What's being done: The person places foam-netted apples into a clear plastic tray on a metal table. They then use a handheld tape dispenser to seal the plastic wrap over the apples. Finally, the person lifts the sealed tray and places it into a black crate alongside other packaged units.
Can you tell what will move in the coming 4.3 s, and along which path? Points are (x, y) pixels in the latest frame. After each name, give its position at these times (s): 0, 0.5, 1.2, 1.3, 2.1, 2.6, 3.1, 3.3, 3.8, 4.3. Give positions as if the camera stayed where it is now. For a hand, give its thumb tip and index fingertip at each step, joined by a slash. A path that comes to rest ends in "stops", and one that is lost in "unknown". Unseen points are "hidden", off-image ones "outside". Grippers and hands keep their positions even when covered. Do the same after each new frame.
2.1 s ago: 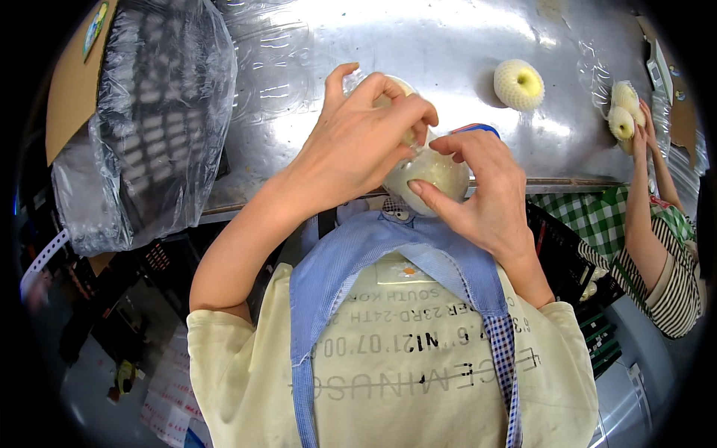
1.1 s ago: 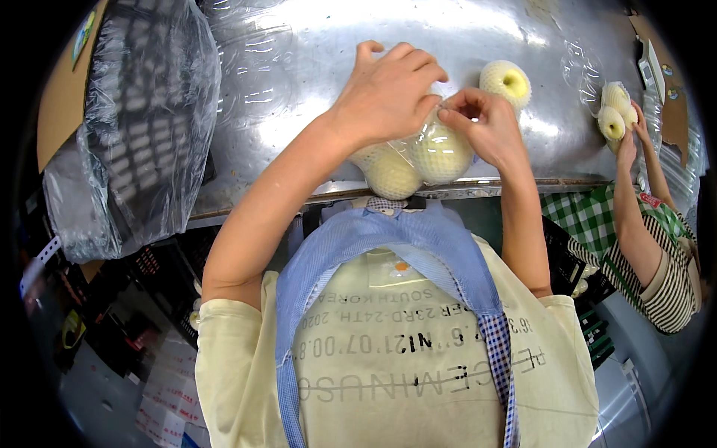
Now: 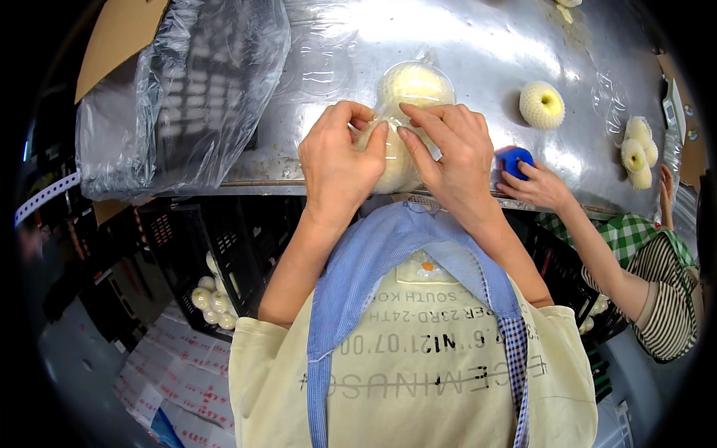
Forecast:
clear plastic pack of four netted apples: (403, 125) (416, 131) (430, 138) (431, 138) (439, 138) (442, 140) (452, 146) (453, 146) (448, 142) (444, 143)
left hand: (380, 128)/(367, 121) (398, 135)/(392, 118) (413, 145)/(414, 133) (417, 147)/(415, 141) (427, 149)/(426, 142) (429, 152)/(428, 146) (438, 158)/(439, 154) (439, 158)/(440, 153) (426, 147)/(426, 139) (425, 148)/(426, 139)
right hand: (410, 133)/(410, 112) (425, 139)/(426, 125) (444, 141)/(449, 135) (446, 138)/(451, 134) (457, 146)/(454, 145) (468, 153)/(477, 126) (473, 167)/(479, 153) (477, 169)/(475, 150) (478, 184)/(477, 163) (459, 181)/(467, 168)

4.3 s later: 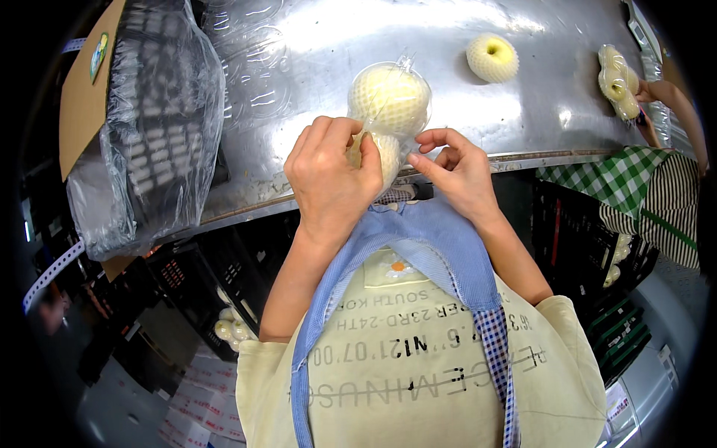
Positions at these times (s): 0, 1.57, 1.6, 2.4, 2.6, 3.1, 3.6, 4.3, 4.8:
left hand: (361, 138)/(357, 129) (359, 140)/(354, 132) (359, 141)/(355, 133) (361, 139)/(357, 130) (363, 142)/(359, 135) (371, 143)/(363, 132) (375, 132)/(368, 132) (374, 133)/(366, 143) (372, 134)/(365, 141)
right hand: (415, 160)/(422, 144) (407, 146)/(408, 153) (407, 146)/(408, 153) (408, 147)/(408, 153) (412, 146)/(408, 155) (408, 148)/(407, 157) (407, 153)/(405, 158) (415, 156)/(414, 158) (409, 149)/(409, 153)

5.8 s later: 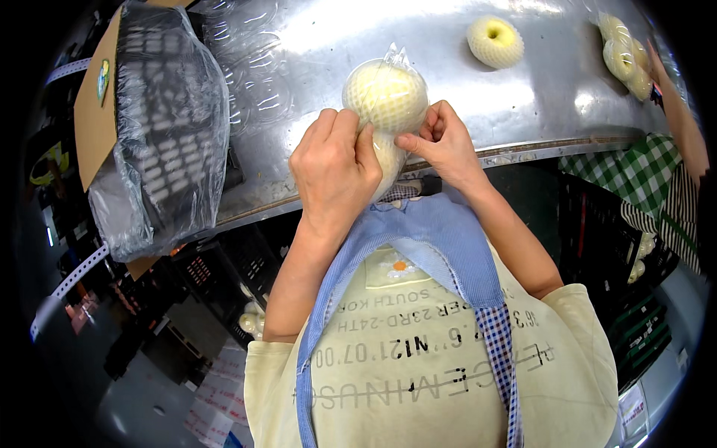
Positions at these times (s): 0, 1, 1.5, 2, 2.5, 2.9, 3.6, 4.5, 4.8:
clear plastic pack of four netted apples: (382, 124) (383, 120) (339, 185) (295, 277) (277, 286) (250, 288) (247, 282) (251, 281) (253, 281)
left hand: (362, 132)/(354, 140) (398, 187)/(320, 149) (275, 248)/(299, 207) (288, 322)/(289, 298) (257, 330)/(258, 307) (269, 337)/(253, 311) (255, 317)/(255, 318) (251, 297)/(247, 295) (257, 294)/(252, 292)
right hand: (398, 141)/(427, 129) (416, 50)/(388, 64) (327, 167)/(336, 146) (257, 294)/(269, 255) (233, 297)/(252, 292) (209, 286)/(227, 285) (237, 286)/(232, 259) (236, 274)/(231, 273) (242, 275)/(236, 274)

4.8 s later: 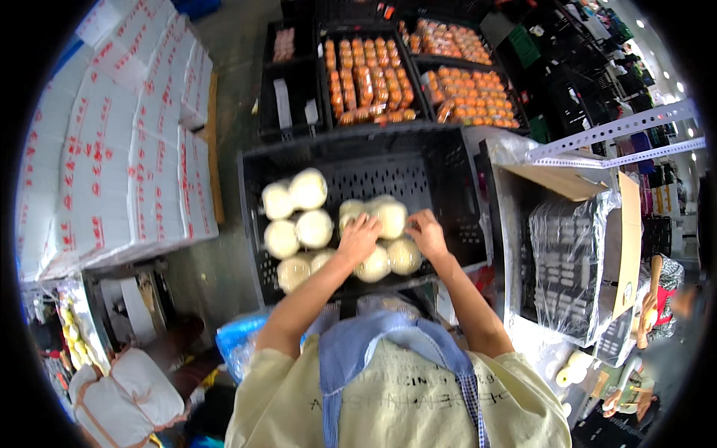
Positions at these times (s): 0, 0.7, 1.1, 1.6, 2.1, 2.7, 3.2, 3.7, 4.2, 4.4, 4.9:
clear plastic pack of four netted apples: (373, 218) (373, 215) (384, 222) (400, 237) stops
open clear plastic clamshell tray: (574, 340) (574, 340) (574, 340) (574, 340) (574, 340) (561, 334) (537, 362) (533, 358) (552, 378) stops
left hand: (370, 236)/(375, 229) (369, 238)/(372, 233) (385, 250)/(384, 237) (469, 322)/(473, 317) (523, 347)/(527, 341) (527, 355)/(521, 354) (510, 371)/(510, 365) (503, 370)/(509, 363) (533, 402)/(542, 380) (539, 418)/(545, 399) (539, 420)/(546, 404)
right hand: (408, 232)/(411, 222) (410, 236)/(415, 222) (465, 281)/(465, 273) unknown

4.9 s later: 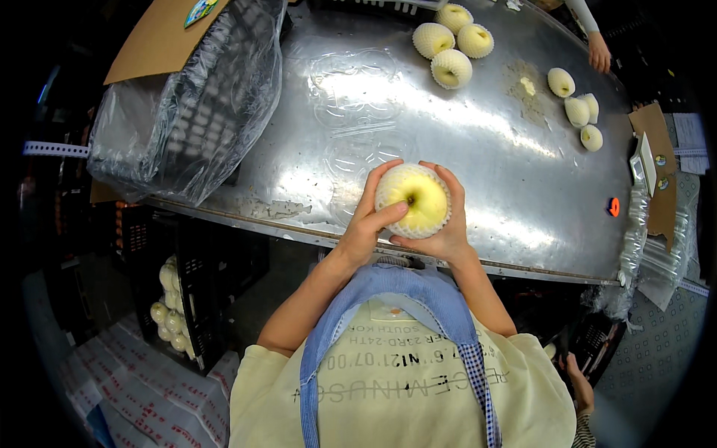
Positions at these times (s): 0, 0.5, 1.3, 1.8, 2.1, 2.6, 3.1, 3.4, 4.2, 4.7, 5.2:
yellow apple in white foam net: (412, 200) (407, 199) (421, 207) (414, 205) (413, 206) (414, 209) (415, 215) (424, 210) (361, 192) (358, 202) (350, 205)
left hand: (404, 207)/(401, 163) (363, 179)/(410, 177) (424, 246)/(423, 174) (412, 215)/(405, 175) (419, 237)/(409, 169) (413, 231)/(408, 184) (413, 250)/(407, 177) (386, 241)/(380, 184) (354, 209)/(332, 181) (373, 221)/(363, 178) (370, 226)/(364, 188)
right hand: (392, 241)/(437, 166) (411, 235)/(436, 158) (433, 258)/(434, 165) (405, 243)/(427, 176) (404, 238)/(426, 181) (400, 252)/(425, 174) (401, 253)/(434, 177) (410, 240)/(436, 174) (357, 208)/(372, 169) (417, 181)/(421, 169) (411, 198)/(412, 183)

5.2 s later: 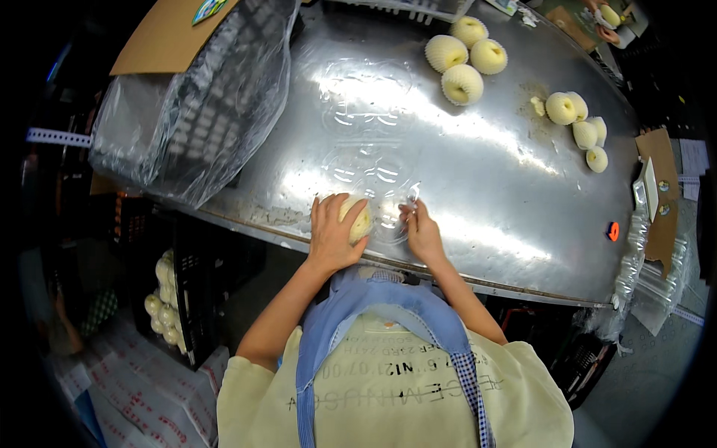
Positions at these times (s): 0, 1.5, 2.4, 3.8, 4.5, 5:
open clear plastic clamshell tray: (367, 146) (349, 144) stops
yellow apple in white foam net: (462, 85) (462, 85) (462, 85) (398, 200) (382, 219) (398, 210)
left hand: (368, 241)/(364, 203) (362, 242)/(344, 199) (364, 299)/(333, 258) (399, 225)/(371, 177) (378, 236)/(363, 191) (388, 246)/(377, 192)
right hand: (410, 214)/(413, 199) (364, 230)/(371, 211) (442, 140)/(457, 129) (399, 231)/(413, 172) (424, 196)/(384, 187) (429, 211)/(399, 192)

